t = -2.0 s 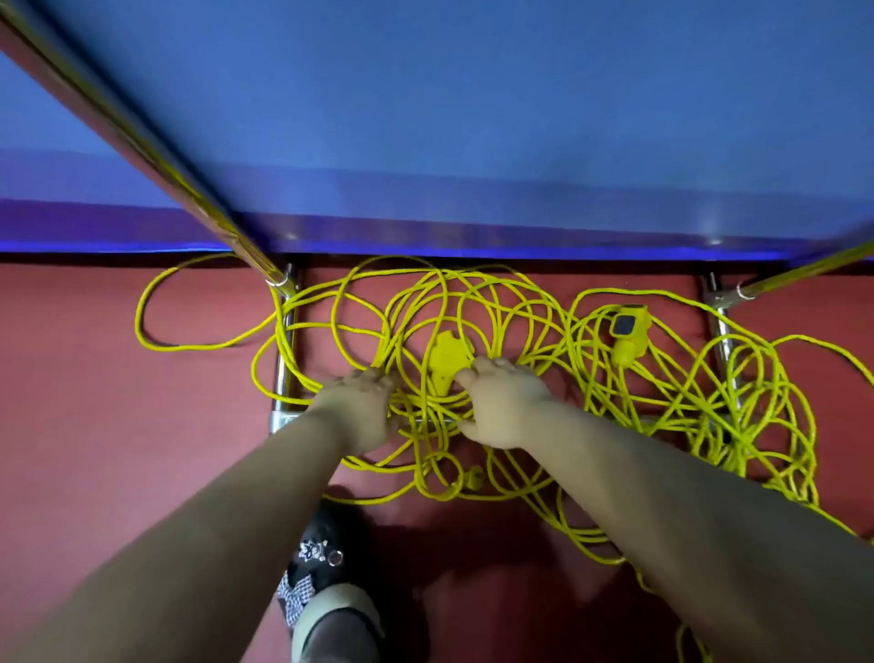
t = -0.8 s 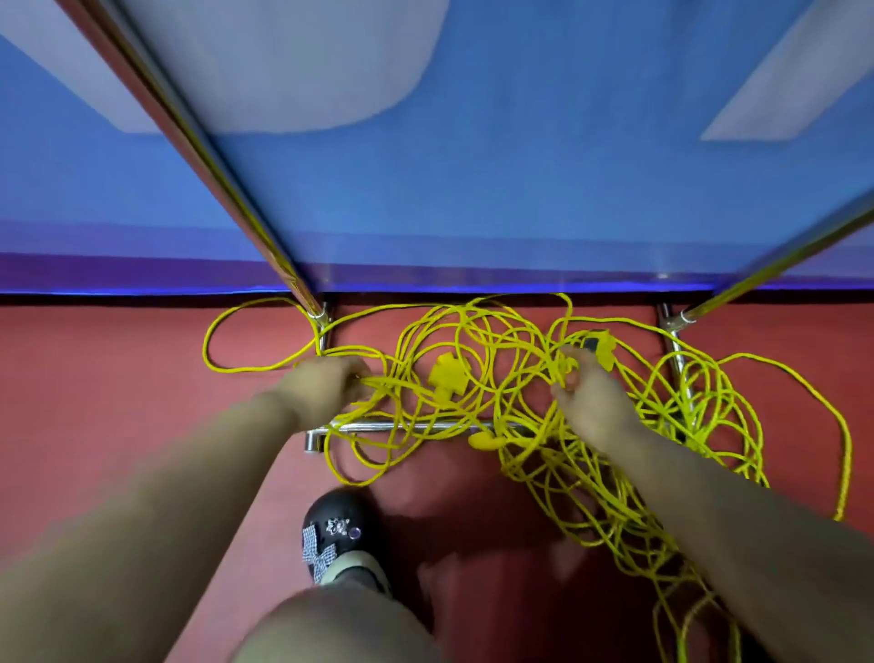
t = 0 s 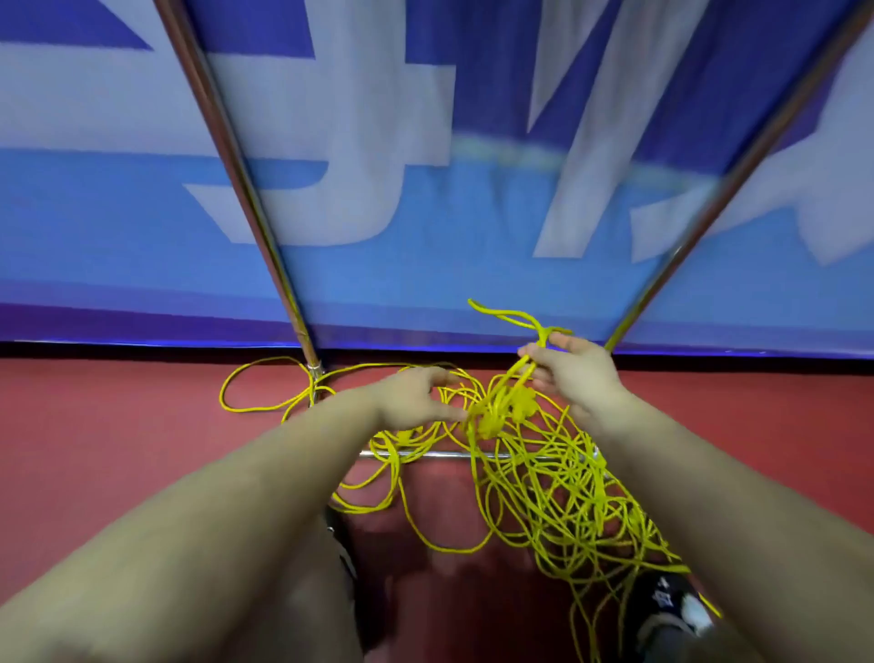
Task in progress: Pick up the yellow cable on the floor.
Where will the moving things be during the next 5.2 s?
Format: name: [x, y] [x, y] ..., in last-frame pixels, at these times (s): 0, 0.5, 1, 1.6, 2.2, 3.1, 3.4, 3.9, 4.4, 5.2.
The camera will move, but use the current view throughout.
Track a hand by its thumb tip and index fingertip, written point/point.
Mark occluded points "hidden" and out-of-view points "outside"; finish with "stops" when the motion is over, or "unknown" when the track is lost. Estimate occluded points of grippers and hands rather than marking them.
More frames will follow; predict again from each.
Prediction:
yellow extension cable: [519, 451] [534, 485] [543, 499] [542, 485] [557, 460] [555, 461] [551, 469] stops
left hand: [466, 414]/[459, 379] [480, 365]/[486, 380] [433, 339]/[427, 352] [419, 378]/[422, 354] [532, 392]/[524, 394] [516, 357]/[533, 367] [521, 351]/[534, 361] [505, 346]/[527, 359] [520, 349]/[541, 374] [511, 350]/[533, 374]
right hand: [524, 349]/[540, 336] [492, 381]/[492, 371] [586, 340]/[594, 338] [611, 395]/[619, 380] [574, 391]/[576, 382] [578, 361]/[559, 349] [583, 351]/[529, 365] [568, 360]/[545, 366] [574, 356]/[556, 364] [584, 357]/[569, 367]

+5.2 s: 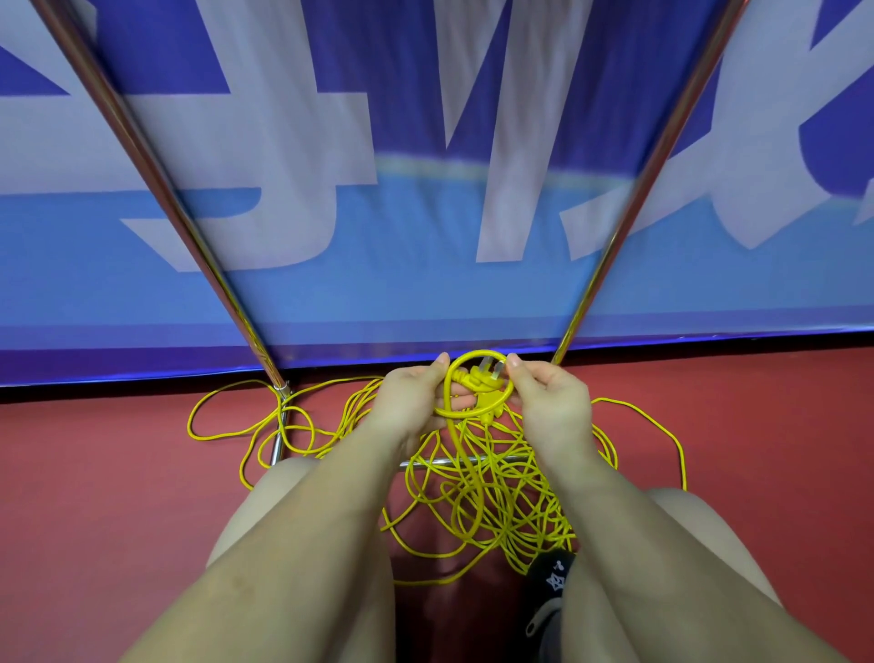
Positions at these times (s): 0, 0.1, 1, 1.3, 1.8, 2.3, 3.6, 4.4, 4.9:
yellow extension cable: [485, 465] [485, 466] [479, 471] [487, 468] [485, 477] [492, 480] [494, 478] [486, 485] [498, 483]
left hand: [443, 354]/[466, 375] [424, 352]/[450, 368] [427, 346]/[434, 341] [426, 375]/[415, 377] [436, 354]/[446, 362] [479, 402]/[489, 410] [487, 406]/[499, 420] [433, 348]/[444, 344] [477, 409]/[481, 421]
right hand: [510, 355]/[497, 366] [515, 351]/[502, 360] [462, 400]/[458, 398] [488, 388]/[481, 383] [487, 418]/[504, 433] [520, 365]/[515, 362] [523, 361]/[520, 369] [472, 434]/[474, 440] [530, 358]/[520, 362]

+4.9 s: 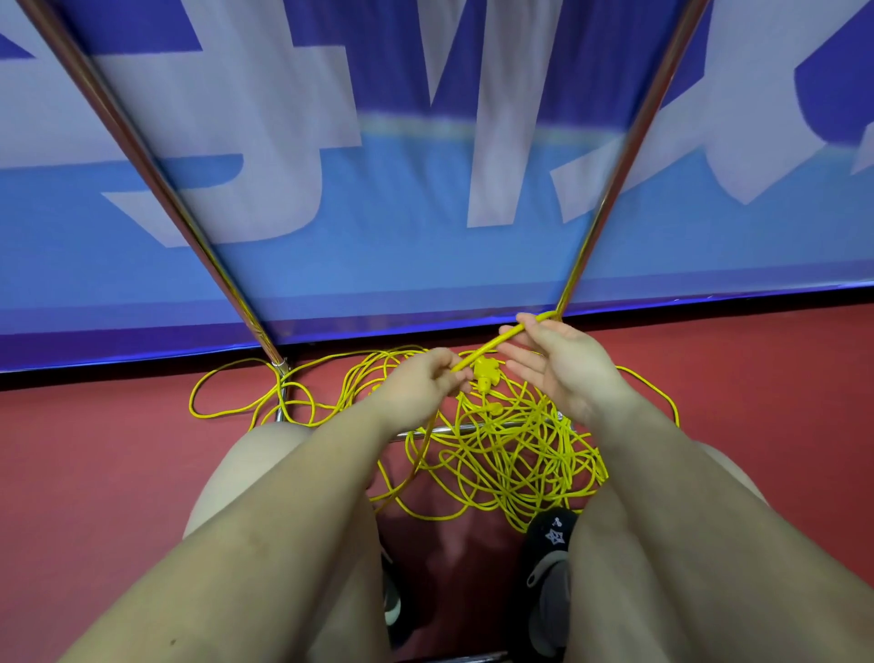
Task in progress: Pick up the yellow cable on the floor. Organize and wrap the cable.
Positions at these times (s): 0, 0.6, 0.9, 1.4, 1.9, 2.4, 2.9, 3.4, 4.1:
yellow extension cable: [492, 437] [476, 441] [485, 437] [450, 451] [460, 426] [465, 434] [469, 458] [481, 440] [464, 452]
left hand: [469, 368]/[473, 379] [432, 322]/[446, 322] [475, 398]/[480, 385] [416, 354]/[418, 352] [433, 372]/[444, 359] [442, 381]/[452, 390] [423, 344]/[441, 350] [452, 388]/[463, 388] [409, 339]/[422, 337]
right hand: [520, 315]/[511, 319] [468, 363]/[461, 360] [526, 320]/[524, 319] [451, 446]/[452, 417] [459, 359]/[468, 366] [482, 335]/[477, 327] [453, 416]/[463, 417] [508, 324]/[497, 330] [444, 400]/[446, 391]

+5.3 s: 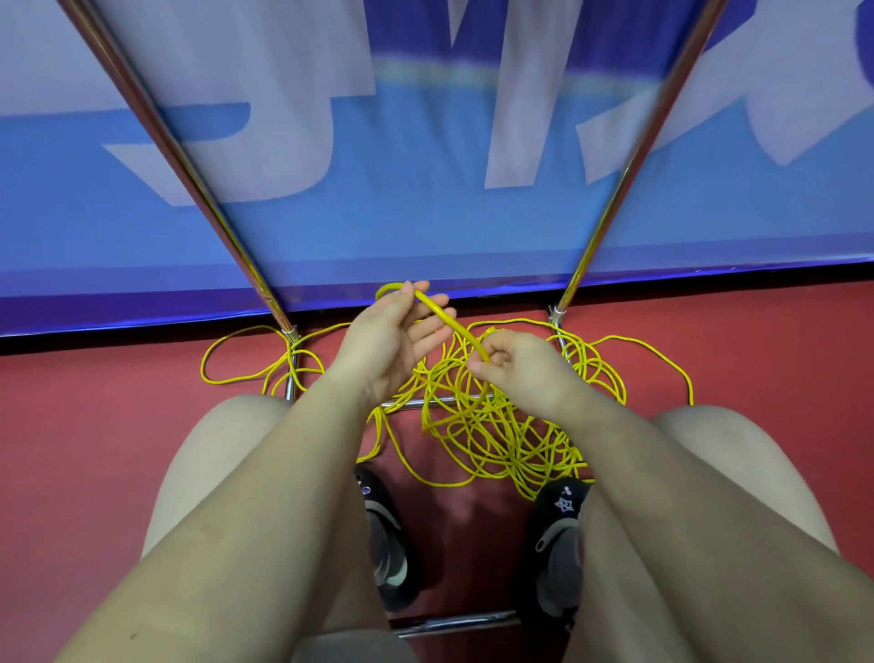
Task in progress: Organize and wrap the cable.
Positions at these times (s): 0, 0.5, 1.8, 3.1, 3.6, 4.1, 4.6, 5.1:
yellow extension cable: [485, 410] [495, 406] [496, 405] [491, 408] [464, 425] [490, 417] [473, 411] [490, 415]
left hand: [409, 281]/[430, 284] [471, 354]/[474, 372] [480, 356]/[486, 371] [457, 375]/[464, 397] [424, 308]/[444, 319] [475, 394]/[477, 409] [441, 346]/[457, 352] [485, 384]/[488, 401]
right hand: [468, 362]/[477, 370] [525, 285]/[514, 292] [548, 272]/[530, 281] [521, 330]/[507, 333] [458, 412]/[449, 403] [542, 344]/[526, 350] [464, 420]/[459, 388] [527, 341]/[513, 346]

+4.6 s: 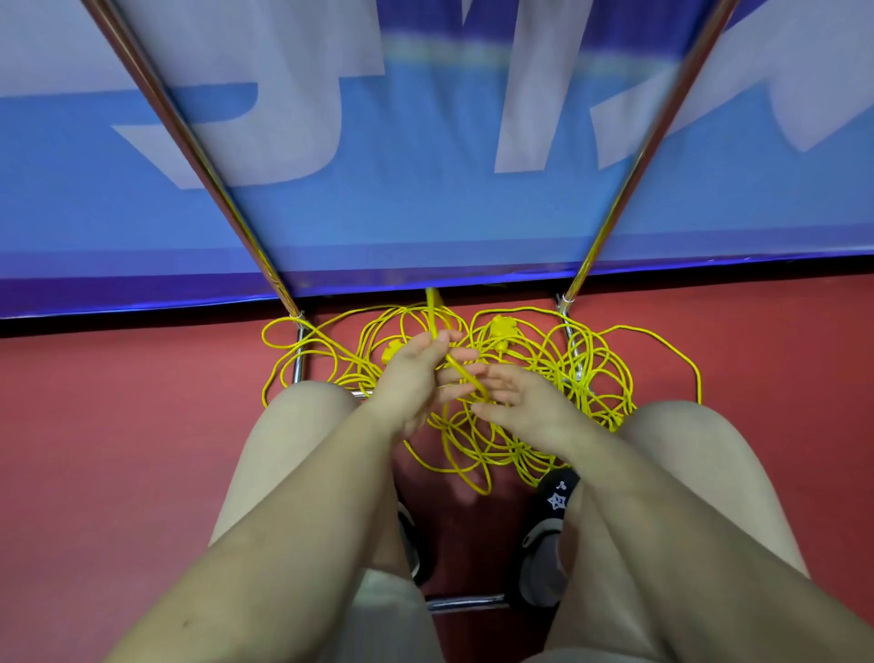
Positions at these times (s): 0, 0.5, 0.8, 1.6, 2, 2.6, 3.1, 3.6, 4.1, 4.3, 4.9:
yellow extension cable: [478, 396] [496, 401] [494, 395] [505, 400] [484, 400] [500, 397] [476, 397] [499, 399] [471, 407] [471, 394] [495, 409]
left hand: [447, 331]/[464, 338] [490, 370]/[493, 387] [473, 368]/[474, 394] [486, 403]/[480, 409] [448, 340]/[465, 350] [476, 382]/[470, 393] [447, 341]/[460, 350] [483, 377]/[489, 386] [447, 336]/[462, 346] [431, 323]/[447, 330] [457, 355]/[471, 369]
right hand: [470, 405]/[465, 373] [534, 327]/[519, 333] [540, 324]/[531, 318] [553, 323]/[542, 319] [473, 419]/[472, 390] [553, 321]/[536, 320] [477, 405]/[471, 385] [529, 327]/[523, 337] [465, 427]/[465, 405] [464, 406]/[463, 410] [494, 373]/[494, 347]

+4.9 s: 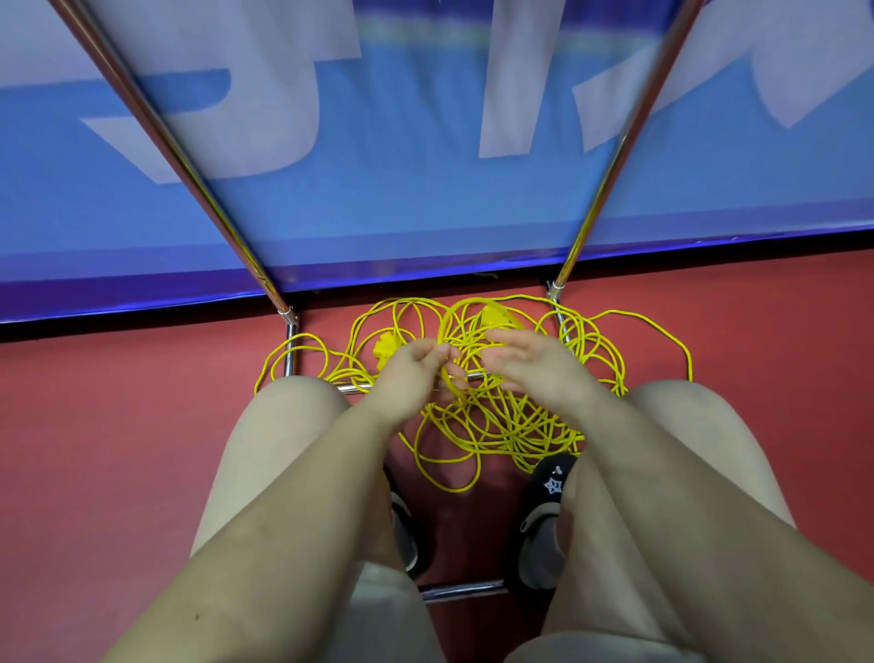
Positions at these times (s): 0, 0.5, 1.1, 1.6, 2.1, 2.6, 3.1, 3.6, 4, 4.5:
yellow extension cable: [485, 396] [479, 390] [460, 391] [490, 388] [464, 382] [493, 390] [471, 384] [492, 391] [471, 385] [484, 385]
left hand: [445, 343]/[460, 357] [438, 325]/[458, 328] [439, 330]/[449, 330] [477, 364]/[477, 365] [431, 324]/[440, 327] [476, 365]/[480, 355] [440, 325]/[449, 333] [477, 371]/[470, 385] [424, 320]/[439, 331] [461, 349]/[475, 361]
right hand: [483, 359]/[482, 334] [481, 347]/[481, 355] [463, 399]/[457, 371] [516, 315]/[503, 318] [457, 393]/[456, 370] [511, 317]/[499, 320] [455, 396]/[459, 393] [531, 301]/[517, 305] [459, 398]/[460, 382] [497, 320]/[489, 324]

